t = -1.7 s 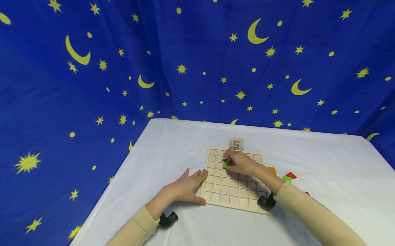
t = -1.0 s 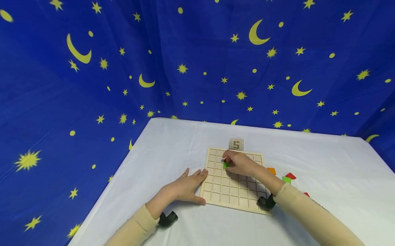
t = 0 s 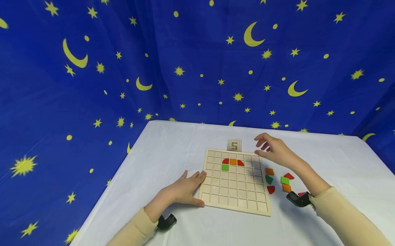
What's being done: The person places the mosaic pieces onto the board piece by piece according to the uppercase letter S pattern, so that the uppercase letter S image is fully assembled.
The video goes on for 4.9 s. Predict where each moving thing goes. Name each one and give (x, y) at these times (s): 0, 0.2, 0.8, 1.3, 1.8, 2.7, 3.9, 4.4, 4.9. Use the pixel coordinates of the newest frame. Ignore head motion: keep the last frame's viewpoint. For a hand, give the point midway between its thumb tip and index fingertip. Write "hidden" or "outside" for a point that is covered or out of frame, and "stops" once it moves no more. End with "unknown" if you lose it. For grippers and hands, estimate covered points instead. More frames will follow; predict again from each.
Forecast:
dark green quarter-circle tile: (269, 180) (269, 180) (269, 180) (268, 178) (269, 179) (273, 172) (238, 166) (226, 170) (223, 173)
right hand: (253, 147) (262, 148) (268, 161) (266, 174) (267, 177) (272, 172) (237, 165) (225, 169) (223, 173)

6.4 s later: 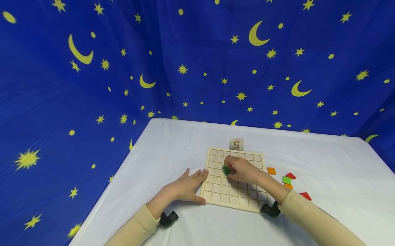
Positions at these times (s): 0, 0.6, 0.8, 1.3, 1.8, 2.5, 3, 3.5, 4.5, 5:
orange square tile: (272, 171) (272, 171) (272, 171) (272, 171) (272, 171) (272, 170) (275, 163) (263, 164) (236, 174) (235, 174)
right hand: (225, 171) (244, 162) (256, 162) (271, 164) (271, 169) (272, 169) (275, 162) (263, 163) (235, 173) (234, 173)

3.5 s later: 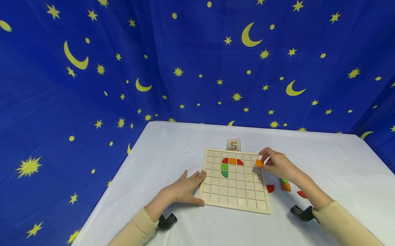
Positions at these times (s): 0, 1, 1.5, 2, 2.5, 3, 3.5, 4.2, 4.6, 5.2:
orange square tile: (260, 163) (233, 174) stops
right hand: (259, 162) (232, 173) (231, 173) (231, 170) (247, 165) (278, 163) (291, 170) (271, 182) (267, 183) (267, 185)

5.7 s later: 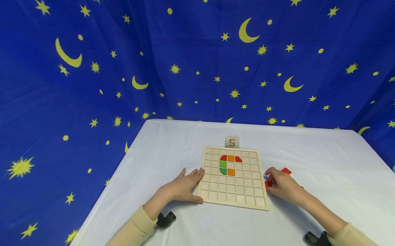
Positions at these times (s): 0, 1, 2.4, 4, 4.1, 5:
red quarter-circle tile: (268, 184) (268, 179) (269, 164) (239, 171) stops
right hand: (265, 182) (266, 177) (265, 161) (233, 170) (233, 170) (242, 157)

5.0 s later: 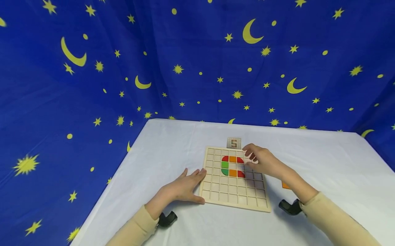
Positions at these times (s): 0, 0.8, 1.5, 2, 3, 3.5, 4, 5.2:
light green square tile: (285, 177) (285, 177) (285, 178) (285, 176) (282, 166) (268, 167) (250, 175) (241, 180)
right hand: (244, 158) (285, 165) (279, 177) (280, 175) (277, 164) (264, 166) (245, 173) (236, 180)

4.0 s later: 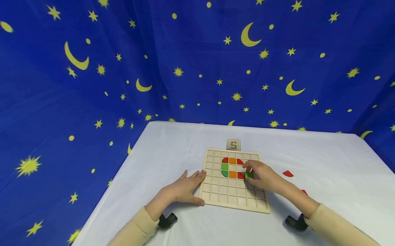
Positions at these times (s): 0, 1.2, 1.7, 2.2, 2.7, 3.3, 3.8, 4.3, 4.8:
light green square tile: (249, 176) (240, 181) stops
right hand: (244, 174) (235, 181) (236, 182) (244, 172) (271, 169) (292, 169) (285, 172) (280, 177) (280, 177)

